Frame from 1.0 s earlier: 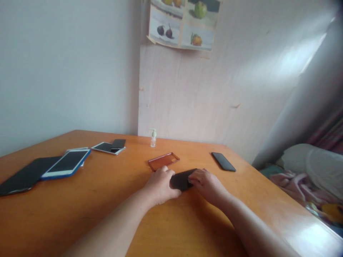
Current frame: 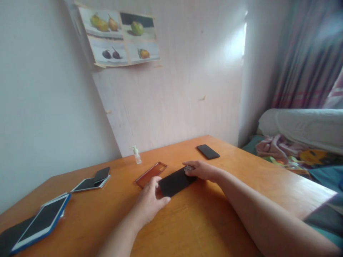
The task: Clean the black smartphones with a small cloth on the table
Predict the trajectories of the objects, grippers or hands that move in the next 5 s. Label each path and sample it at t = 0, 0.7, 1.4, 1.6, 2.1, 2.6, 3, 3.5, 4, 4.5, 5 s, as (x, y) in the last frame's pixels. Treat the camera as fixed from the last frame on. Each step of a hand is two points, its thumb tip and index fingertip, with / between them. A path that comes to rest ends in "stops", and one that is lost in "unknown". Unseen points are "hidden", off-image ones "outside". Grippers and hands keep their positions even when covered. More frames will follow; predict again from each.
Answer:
black smartphone: (176, 182) (178, 182) (162, 183) (163, 185) (162, 188) (162, 191) (164, 193) (167, 196) (169, 198) (171, 201) (175, 205)
small white cloth: (189, 169) (191, 169) (182, 172) (180, 174) (181, 178) (181, 179) (179, 180) (177, 181) (179, 182) (177, 183) (174, 181)
left hand: (167, 197)/(162, 181) (167, 197)/(163, 180) (144, 172)/(151, 170) (145, 173)/(152, 172) (145, 172)/(153, 172) (141, 170)/(153, 172) (135, 170)/(154, 173) (137, 170)/(156, 175) (138, 170)/(159, 177) (140, 171)/(159, 178) (143, 171)/(162, 179)
right hand: (187, 175)/(183, 164) (188, 173)/(186, 168) (177, 175)/(180, 173) (176, 178)/(180, 175) (177, 182)/(179, 182) (177, 184)/(180, 186) (175, 186)/(180, 188) (174, 188)/(177, 190) (174, 190)/(178, 192) (172, 190)/(178, 194) (170, 188)/(177, 193)

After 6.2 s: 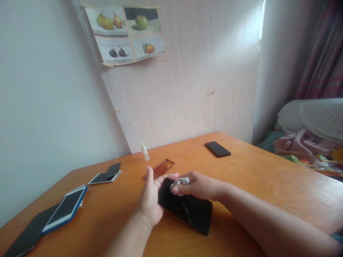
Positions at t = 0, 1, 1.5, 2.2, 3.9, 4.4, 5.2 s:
black smartphone: (184, 206) (180, 200) (178, 198) (171, 192) (172, 189) stops
small white cloth: (180, 183) (183, 188) (183, 186) (181, 186) (188, 192) (186, 190) (184, 188)
left hand: (153, 168)/(174, 175) (149, 169)/(167, 176) (148, 169)/(166, 176) (141, 167)/(159, 174) (155, 170)/(160, 173) stops
right hand: (177, 193)/(182, 196) (180, 200)/(179, 194) (182, 195)/(179, 190) (179, 193)/(180, 190) (184, 198)/(182, 167) (180, 197)/(182, 166) (177, 194)/(181, 163)

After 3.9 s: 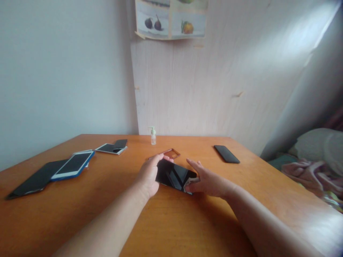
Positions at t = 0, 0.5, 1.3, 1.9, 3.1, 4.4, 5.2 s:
small white cloth: (190, 184) (187, 182) (186, 179) (180, 170) (174, 174) (167, 171) (165, 168)
left hand: (164, 154)/(167, 159) (164, 155)/(168, 159) (165, 155)/(170, 160) (166, 155)/(170, 160) (157, 152)/(164, 160) (154, 147)/(165, 158) (153, 148)/(169, 159)
right hand: (185, 188)/(188, 159) (181, 186)/(188, 159) (179, 183)/(188, 156) (177, 174)/(188, 151) (177, 174)/(175, 177) (166, 173)/(171, 167) (166, 170)/(173, 169)

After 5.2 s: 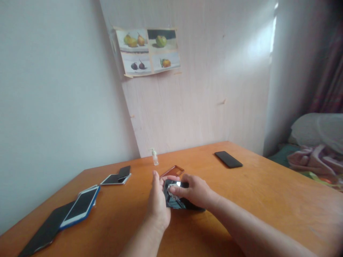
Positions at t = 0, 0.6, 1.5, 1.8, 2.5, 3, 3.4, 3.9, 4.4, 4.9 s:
small white cloth: (172, 189) (173, 186) (170, 201) (169, 200) (184, 206) (183, 207) (182, 205) (186, 200) (192, 196) (182, 195)
left hand: (157, 172)/(174, 179) (156, 173)/(176, 177) (153, 173)/(175, 176) (152, 173)/(175, 176) (155, 173)/(175, 178) (168, 177)/(172, 178) stops
right hand: (174, 191)/(180, 188) (173, 187)/(179, 188) (170, 202)/(178, 182) (169, 201)/(178, 182) (181, 210)/(181, 191) (184, 208)/(182, 172) (184, 206)/(183, 174) (185, 202)/(182, 185) (183, 198)/(180, 195) (181, 195)/(183, 194)

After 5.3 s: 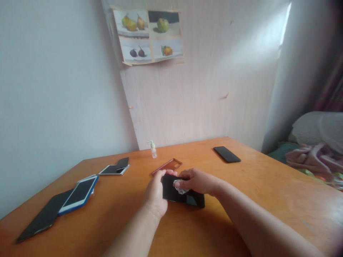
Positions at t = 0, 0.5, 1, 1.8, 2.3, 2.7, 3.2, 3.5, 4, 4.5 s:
black smartphone: (183, 191) (183, 191) (182, 191) (182, 192) (181, 191) (177, 189) (177, 189) (175, 187) stops
small white cloth: (181, 187) (189, 188) (185, 187) (182, 186) (191, 187) (191, 187) (189, 186) (190, 185) (186, 183) (187, 182)
left hand: (167, 171)/(170, 173) (164, 169)/(170, 172) (163, 168)/(170, 173) (161, 166)/(171, 174) (160, 166)/(170, 173) (157, 166)/(166, 173) (156, 166)/(165, 172) (155, 166)/(163, 171) stops
right hand: (177, 186)/(180, 187) (181, 189)/(181, 190) (180, 185)/(184, 188) (180, 183)/(185, 188) (185, 187)/(188, 190) (186, 187)/(193, 191) (185, 185)/(192, 187) (183, 185)/(190, 186) (183, 179)/(186, 183) (184, 180)/(189, 184)

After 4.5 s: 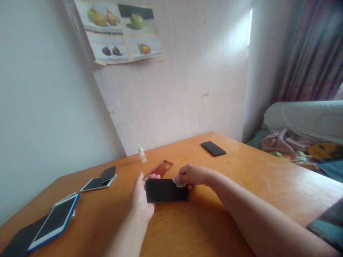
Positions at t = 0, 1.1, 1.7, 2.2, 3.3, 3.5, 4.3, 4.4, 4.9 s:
black smartphone: (167, 191) (167, 190) (165, 190) (166, 190) (165, 189) (164, 189) (156, 194) (155, 194) (158, 196)
small white cloth: (180, 183) (186, 189) (180, 194) (185, 196) (186, 194) (186, 187) (177, 196) (177, 196) (178, 190)
left hand: (146, 174)/(153, 177) (145, 174)/(152, 177) (143, 174)/(150, 177) (143, 173)/(151, 177) (142, 173)/(150, 177) (141, 172)/(149, 175) (122, 178)/(145, 172) (126, 177)/(147, 172) (130, 175)/(150, 172)
right hand: (176, 182)/(182, 184) (183, 191)/(183, 186) (180, 196)/(182, 184) (183, 200)/(182, 187) (182, 197)/(180, 187) (183, 188)/(180, 186) (173, 193)/(177, 197) (173, 194)/(176, 197) (171, 187)/(173, 184)

